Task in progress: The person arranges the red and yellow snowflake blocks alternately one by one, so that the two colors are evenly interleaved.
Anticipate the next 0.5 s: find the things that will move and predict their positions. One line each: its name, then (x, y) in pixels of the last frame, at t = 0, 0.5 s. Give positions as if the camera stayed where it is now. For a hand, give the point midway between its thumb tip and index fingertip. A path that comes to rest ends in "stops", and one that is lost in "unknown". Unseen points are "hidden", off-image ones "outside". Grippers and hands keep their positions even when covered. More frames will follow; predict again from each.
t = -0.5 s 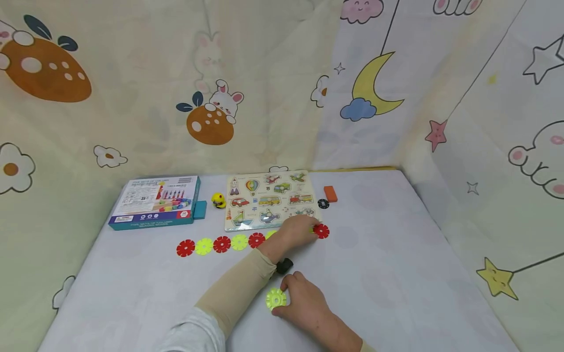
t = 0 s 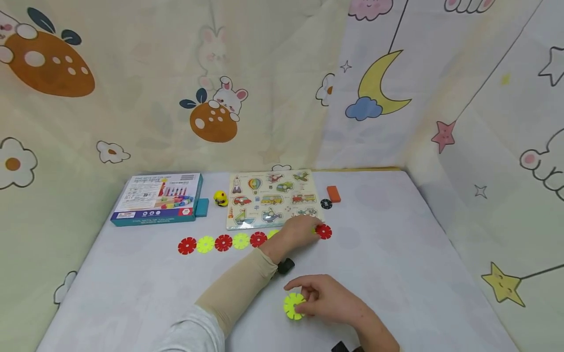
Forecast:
yellow snowflake block: (294, 306) (349, 235)
right hand: (293, 302) (350, 235)

